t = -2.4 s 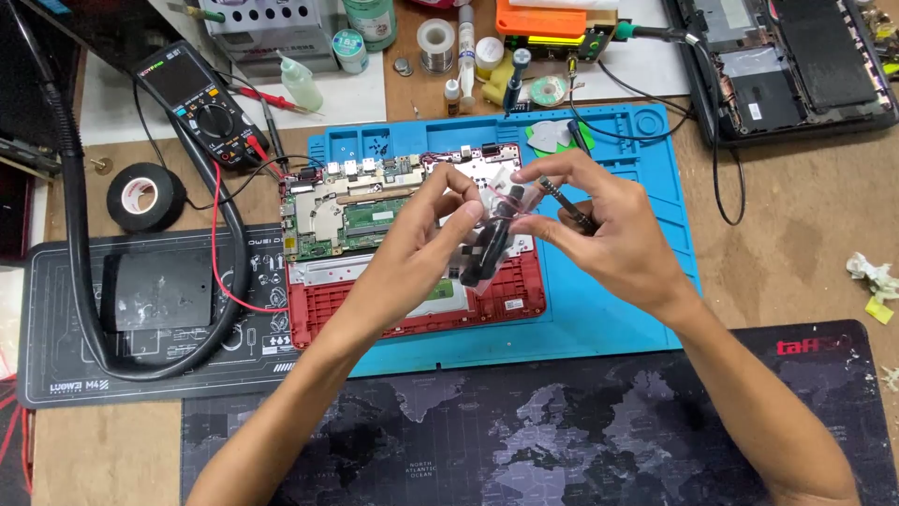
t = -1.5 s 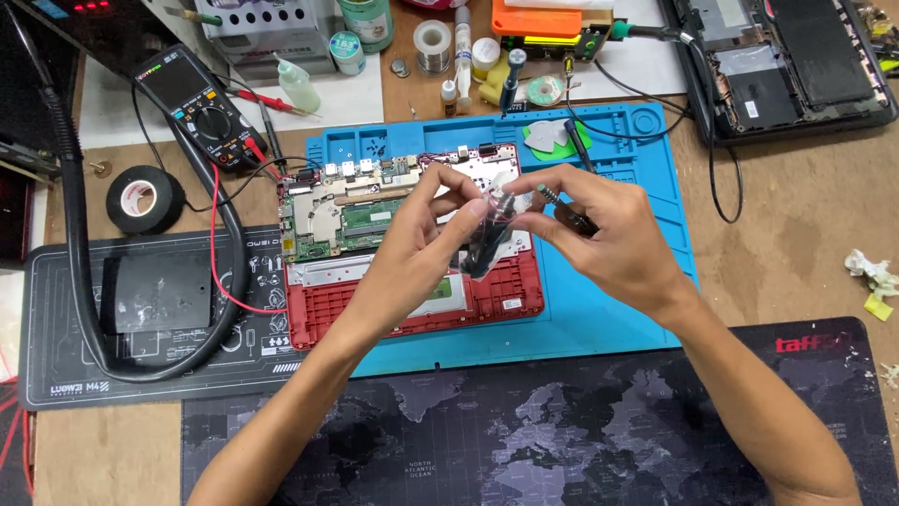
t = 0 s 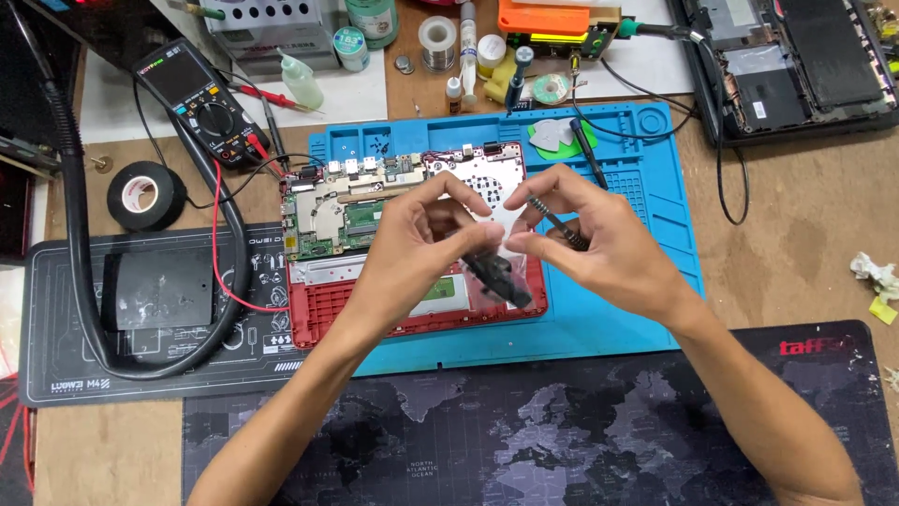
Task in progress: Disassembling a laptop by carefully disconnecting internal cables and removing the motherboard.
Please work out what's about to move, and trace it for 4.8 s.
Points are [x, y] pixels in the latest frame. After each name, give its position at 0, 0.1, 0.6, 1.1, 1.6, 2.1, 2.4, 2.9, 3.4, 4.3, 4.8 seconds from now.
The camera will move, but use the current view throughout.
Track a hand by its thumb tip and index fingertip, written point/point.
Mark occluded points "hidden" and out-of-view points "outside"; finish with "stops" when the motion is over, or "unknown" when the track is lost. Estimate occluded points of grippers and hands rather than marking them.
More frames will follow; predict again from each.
clear plastic bag of black parts: [496, 275] [506, 274] [513, 250] [498, 271] [489, 258] [494, 274] [491, 269] [485, 274] [477, 267] [571, 214] [780, 123]
small precision screwdriver with ribbed handle: [559, 225] [570, 213] [574, 223] [559, 226] [555, 221] [549, 240] [553, 225] [554, 223] [554, 224] [626, 170] [856, 121]
left hand: [502, 239]/[492, 215] [485, 204]/[489, 202] [484, 223]/[483, 227] [486, 217]/[481, 228] [481, 209]/[478, 223] [487, 221]/[484, 235] [487, 215]/[481, 229] [484, 222]/[486, 225] [496, 212]/[495, 208] [573, 166]/[567, 161] [782, 92]/[756, 108]
right hand: [516, 242]/[508, 207] [518, 231]/[521, 198] [532, 229]/[515, 228] [508, 242]/[496, 228] [500, 239]/[498, 216] [513, 249]/[489, 237] [506, 236]/[496, 226] [506, 236]/[493, 224] [504, 237]/[495, 223] [577, 186]/[581, 187] [790, 113]/[783, 111]

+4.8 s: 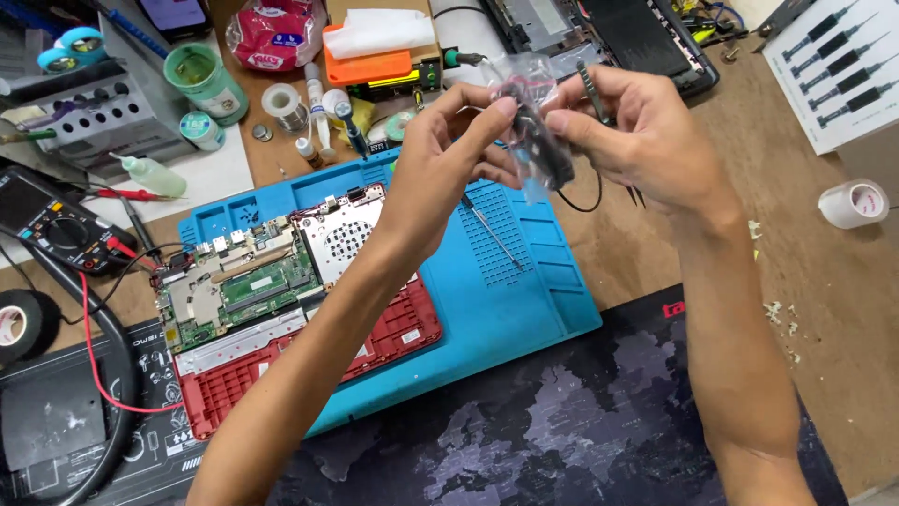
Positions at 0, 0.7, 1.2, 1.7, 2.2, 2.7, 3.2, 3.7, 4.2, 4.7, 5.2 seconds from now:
clear plastic bag of black parts: [534, 129] [507, 133] stops
small precision screwdriver with ribbed handle: [601, 112] [627, 69] [448, 208] [430, 219] [449, 232] [449, 223] [446, 232] [332, 322] [334, 355] [352, 291] [328, 255]
left hand: [509, 108]/[511, 121] [482, 128]/[480, 115] [398, 198]/[415, 187] [273, 287]/[284, 280] [294, 329]/[304, 319] [303, 325]/[305, 315] [281, 350]/[285, 328] [320, 349]/[320, 320] [336, 382]/[348, 383] [325, 371]/[338, 372] [265, 324]/[285, 333]
right hand: [549, 117]/[549, 115] [591, 66]/[579, 79] [445, 211]/[423, 186] [438, 226]/[431, 204] [465, 248]/[468, 232] [470, 251]/[475, 239] [460, 250]/[463, 232] [327, 332]/[313, 321] [320, 335]/[309, 276] [341, 271]/[345, 283] [300, 237]/[304, 237]

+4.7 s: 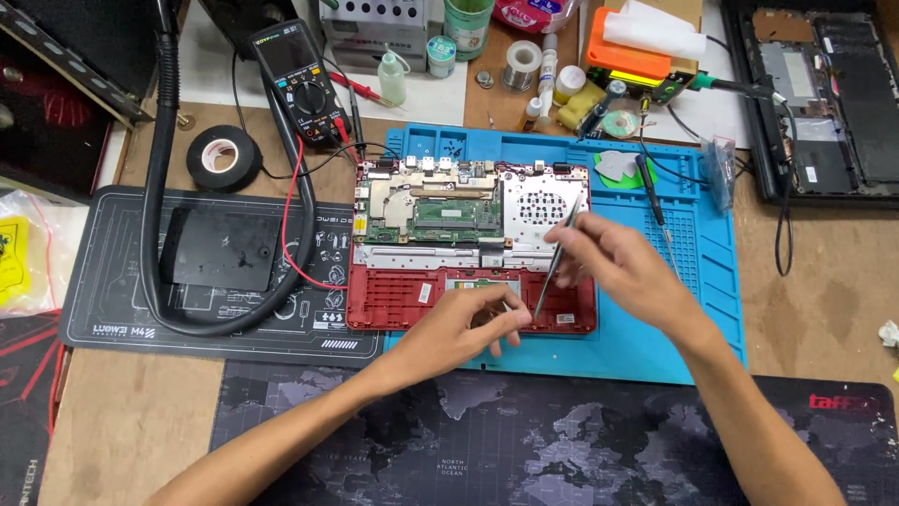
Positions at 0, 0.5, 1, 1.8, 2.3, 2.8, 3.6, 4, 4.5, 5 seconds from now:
small precision screwdriver with ribbed handle: [556, 257] [569, 216] [364, 29] hidden hidden hidden hidden hidden hidden hidden
black plastic spudger: hidden hidden hidden hidden hidden hidden [385, 4] [446, 47] [562, 170] [551, 192]
left hand: [525, 318]/[525, 325] [500, 254]/[505, 269] [327, 22]/[352, 36] [328, 22]/outside [370, 50]/[337, 9] [385, 49]/[390, 14] [373, 32]/[376, 5] [440, 80]/[443, 81] [474, 232]/[478, 224] [472, 254]/[474, 247]
right hand: [562, 235]/[544, 247] [557, 190]/[548, 190] [372, 31]/[372, 18] outside [362, 7]/outside [392, 11]/outside outside [445, 22]/outside [548, 173]/[547, 169] [524, 213]/[530, 194]

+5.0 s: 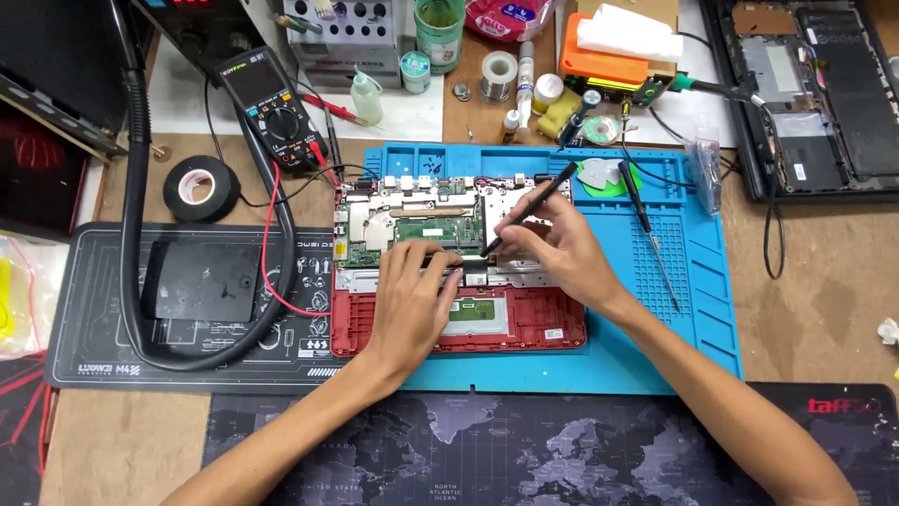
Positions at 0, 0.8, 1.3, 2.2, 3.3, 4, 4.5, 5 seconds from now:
black plastic spudger: [530, 209] [533, 212] [531, 213] [496, 236] [537, 239] [534, 244] [538, 230] [525, 257]
left hand: [455, 274]/[457, 266] [453, 277]/[459, 271] [452, 273]/[458, 270] [454, 275]/[456, 274] [457, 273]/[460, 268] [451, 271]/[457, 269] [441, 256]/[460, 245] [469, 280]/[480, 274]
right hand: [504, 232]/[509, 212] [513, 231]/[518, 212] [511, 233]/[514, 216] [471, 250]/[476, 238] [509, 248]/[522, 238] [508, 250]/[518, 244] [549, 224]/[508, 231] [541, 263]/[536, 262]

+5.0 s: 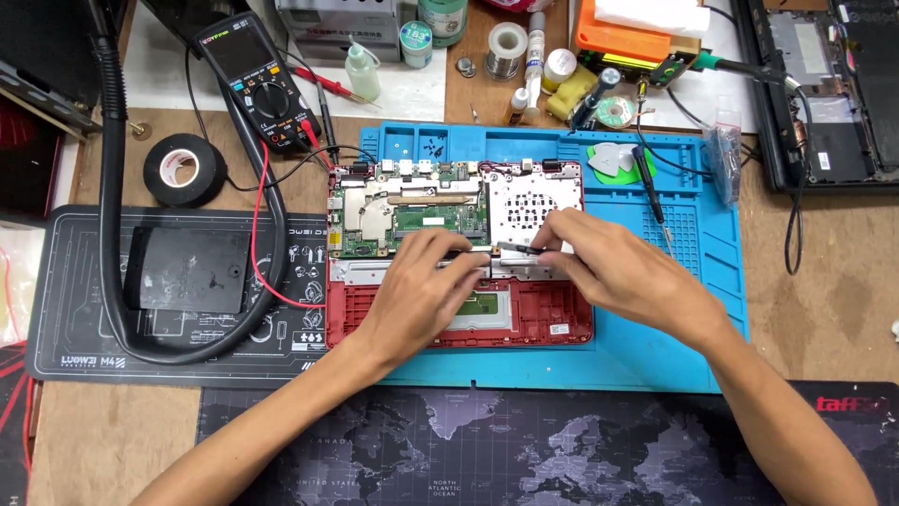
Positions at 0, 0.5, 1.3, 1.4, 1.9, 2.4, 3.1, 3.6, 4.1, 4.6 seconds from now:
black plastic spudger: [534, 250] [518, 264] [506, 268] [505, 266] [499, 268] [498, 274] [433, 200] [384, 182] [372, 182] hidden
left hand: [473, 273]/[484, 266] [476, 273]/[479, 259] [478, 271]/[487, 263] [479, 272]/[488, 264] [481, 278]/[482, 266] [478, 286]/[482, 275] [382, 185]/[382, 184] [348, 182]/[348, 178] stops
right hand: [550, 257]/[545, 256] [539, 269]/[528, 268] [515, 270]/[507, 270] [513, 269]/[505, 266] [508, 270]/[502, 267] [508, 273]/[500, 272] [453, 210]/[448, 193] [405, 186]/[397, 173] [389, 178]/[388, 181] [399, 167]/[373, 170]

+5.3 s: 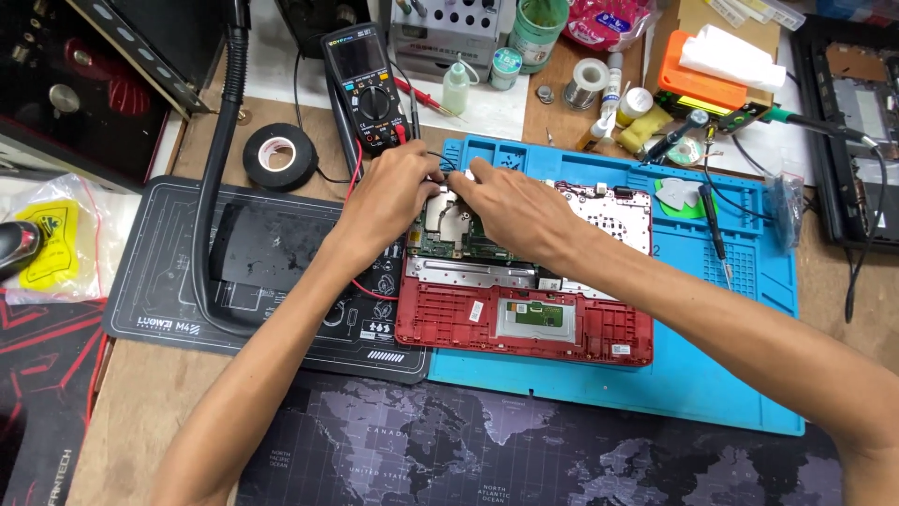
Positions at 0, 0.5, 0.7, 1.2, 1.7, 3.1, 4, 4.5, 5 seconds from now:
black plastic spudger: hidden hidden hidden hidden [479, 180] [533, 188] [604, 144] [602, 154] [621, 136]
left hand: [435, 187]/[439, 190] [436, 187]/[439, 197] [436, 187]/[437, 196] [435, 184]/[439, 196] [439, 182]/[439, 184] [450, 160]/[448, 164] [469, 152]/[462, 153] [441, 154]/[440, 151] [434, 126]/[434, 135]
right hand: [499, 191]/[457, 180] [486, 186]/[459, 186] [485, 187]/[461, 192] [480, 185]/[466, 194] [490, 178]/[483, 184] [521, 195]/[516, 187] [614, 153]/[604, 151] [614, 162]/[605, 164] [631, 146]/[623, 144]

